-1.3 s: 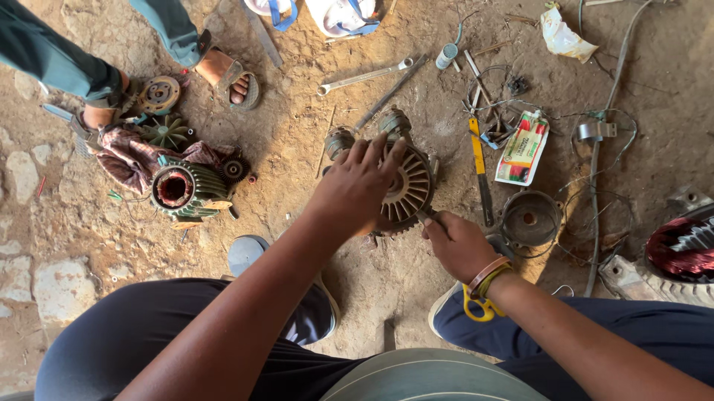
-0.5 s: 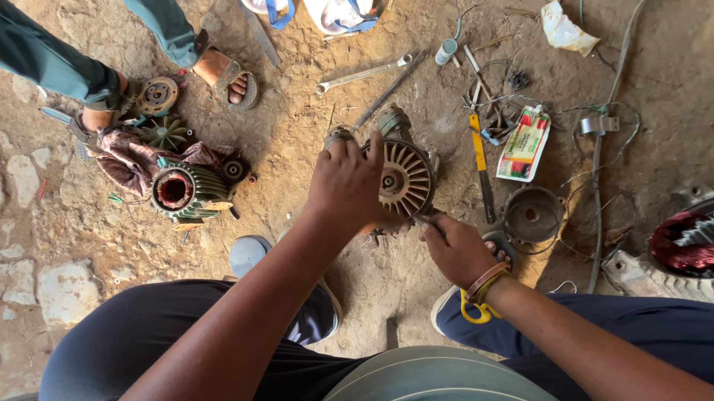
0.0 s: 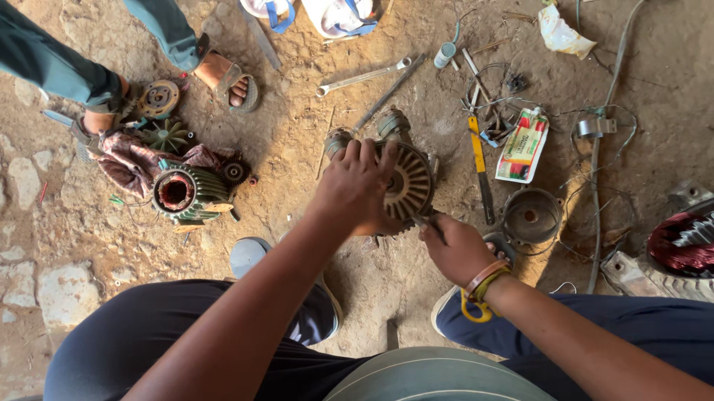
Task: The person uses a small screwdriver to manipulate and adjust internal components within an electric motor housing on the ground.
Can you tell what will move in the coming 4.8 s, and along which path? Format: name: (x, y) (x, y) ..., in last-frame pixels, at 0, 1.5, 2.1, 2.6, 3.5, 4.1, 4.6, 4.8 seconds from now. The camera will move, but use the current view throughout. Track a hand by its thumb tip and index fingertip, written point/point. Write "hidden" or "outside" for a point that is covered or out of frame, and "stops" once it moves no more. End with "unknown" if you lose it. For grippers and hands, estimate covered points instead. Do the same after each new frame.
left hand: (403, 238)/(389, 138) (391, 232)/(400, 125) (394, 235)/(411, 129) (402, 239)/(402, 124) (402, 238)/(392, 134) (403, 240)/(388, 135) (389, 230)/(410, 132) (404, 240)/(397, 137)

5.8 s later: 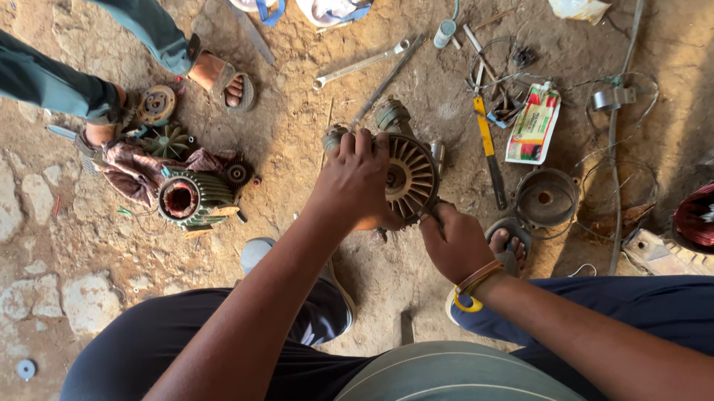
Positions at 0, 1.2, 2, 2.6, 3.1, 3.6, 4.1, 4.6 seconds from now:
small flat screwdriver: (427, 214) (424, 220) (420, 226) (425, 228) (423, 222) (425, 222) (426, 221) (419, 229)
left hand: (398, 234)/(376, 130) (386, 233)/(399, 129) (388, 229)/(375, 137) (408, 229)/(366, 152) (379, 221)/(406, 123) (385, 229)/(406, 127) (408, 232)/(365, 144) (390, 238)/(396, 133)
right hand: (425, 216)/(430, 222) (424, 225)/(422, 243) (423, 231)/(424, 244) (424, 228)/(427, 239) (424, 228)/(431, 237) (427, 227)/(435, 238) (429, 228)/(434, 239) (424, 239)/(432, 250)

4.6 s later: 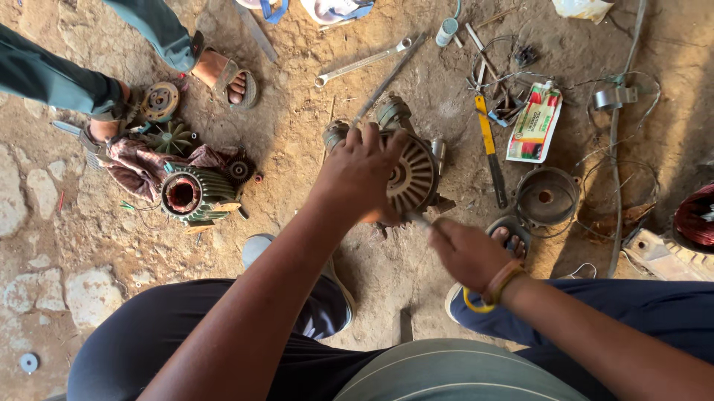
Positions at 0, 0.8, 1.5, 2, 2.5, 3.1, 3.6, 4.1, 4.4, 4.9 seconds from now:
left hand: (396, 232)/(403, 126) (389, 232)/(406, 123) (389, 229)/(391, 122) (403, 230)/(363, 162) (384, 224)/(403, 123) (393, 227)/(386, 124) (398, 231)/(383, 129) (396, 232)/(402, 120) (398, 234)/(394, 123) (397, 230)/(383, 123)
right hand: (430, 234)/(438, 244) (430, 220)/(435, 226) (432, 220)/(436, 225) (426, 224)/(434, 234) (426, 223)/(436, 226) (428, 225)/(437, 239) (429, 227)/(439, 239) (431, 223)/(441, 235) stops

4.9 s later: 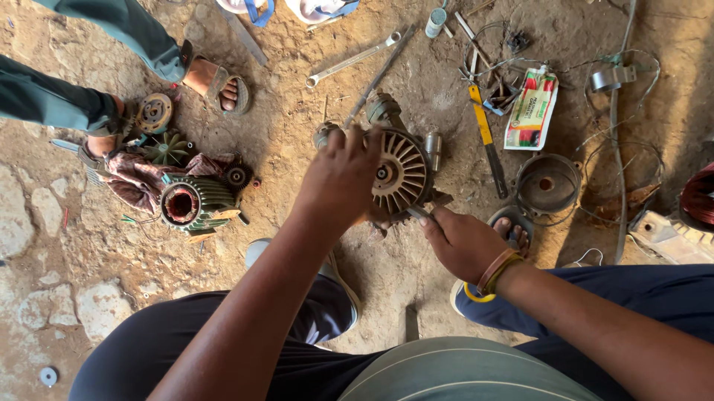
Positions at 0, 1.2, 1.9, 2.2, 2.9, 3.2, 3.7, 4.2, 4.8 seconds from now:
small flat screwdriver: (422, 215) (429, 195) (433, 188) (432, 187) (417, 209) (426, 201) (428, 195) (416, 206) (427, 197)
left hand: (392, 230)/(371, 123) (396, 228)/(372, 125) (394, 231)/(393, 121) (395, 230)/(393, 125) (394, 231)/(390, 125) (394, 229)/(389, 125) (393, 231)/(388, 125) (394, 230)/(391, 123) (395, 233)/(388, 130)
right hand: (425, 222)/(436, 229) (431, 203)/(445, 212) (432, 193)/(447, 197) (429, 191)/(444, 200) (419, 213)/(430, 216) (429, 210)/(446, 224) (426, 201)/(439, 208) (419, 211)/(431, 219) (434, 201)/(445, 208)

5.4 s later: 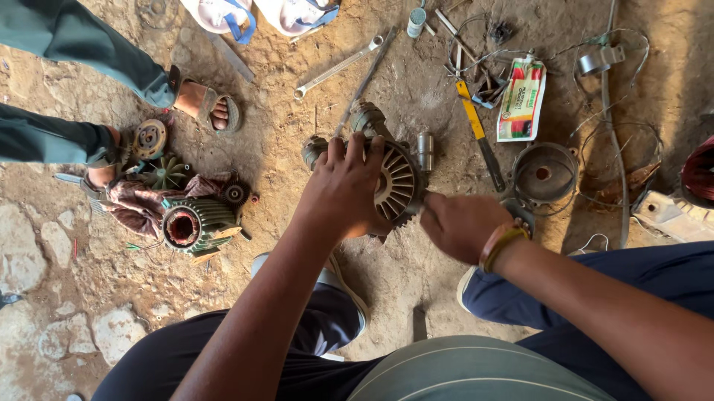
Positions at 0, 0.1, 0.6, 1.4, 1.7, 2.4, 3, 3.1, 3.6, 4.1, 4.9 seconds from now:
small flat screwdriver: (422, 202) (414, 215) (415, 214) (428, 183) (430, 190) (420, 206) (428, 184) (429, 183) (422, 204) (428, 186) (428, 189)
right hand: (426, 215)/(442, 218) (417, 221)/(425, 216) (416, 220)/(427, 222) (430, 191)/(442, 192) (434, 195)/(449, 209) (421, 211)/(431, 212) (430, 191)/(443, 194) (430, 191)/(443, 193) (423, 208)/(437, 211) (431, 193)/(448, 197) (431, 193)/(441, 205)

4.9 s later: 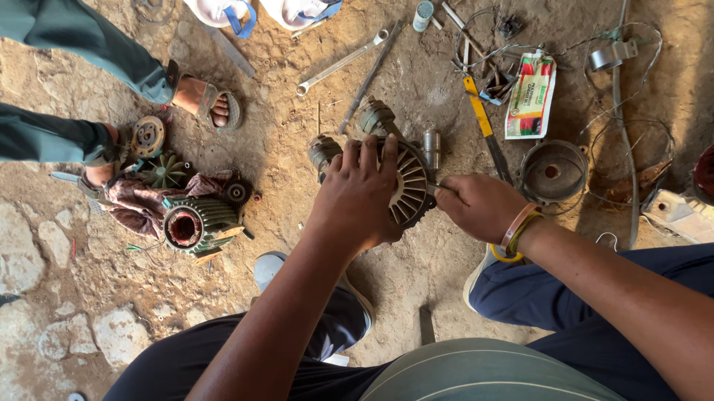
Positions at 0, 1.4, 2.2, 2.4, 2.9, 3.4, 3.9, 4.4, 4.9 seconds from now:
round finned metal impeller: (393, 184) (393, 182) (393, 180) (396, 181) (361, 142) (365, 188) (350, 164) (508, 132) (498, 119)
small flat screwdriver: (436, 189) (433, 197) (433, 197) (433, 198) (466, 133) (434, 143) (438, 123) (628, 96) (577, 93)
left hand: (396, 234)/(386, 134) (400, 232)/(384, 134) (410, 227)/(387, 133) (408, 232)/(392, 128) (383, 180)/(355, 106) (317, 139)/(364, 153) (271, 135)/(294, 133) (361, 212)/(355, 178) (371, 198)/(376, 167)
right hand: (440, 194)/(450, 206) (438, 205)/(448, 213) (437, 206)/(441, 210) (436, 205)/(439, 208) (480, 157)/(473, 173) (450, 156)/(434, 142) (423, 142)/(408, 122) (594, 116)/(598, 77) (553, 106)/(557, 88)

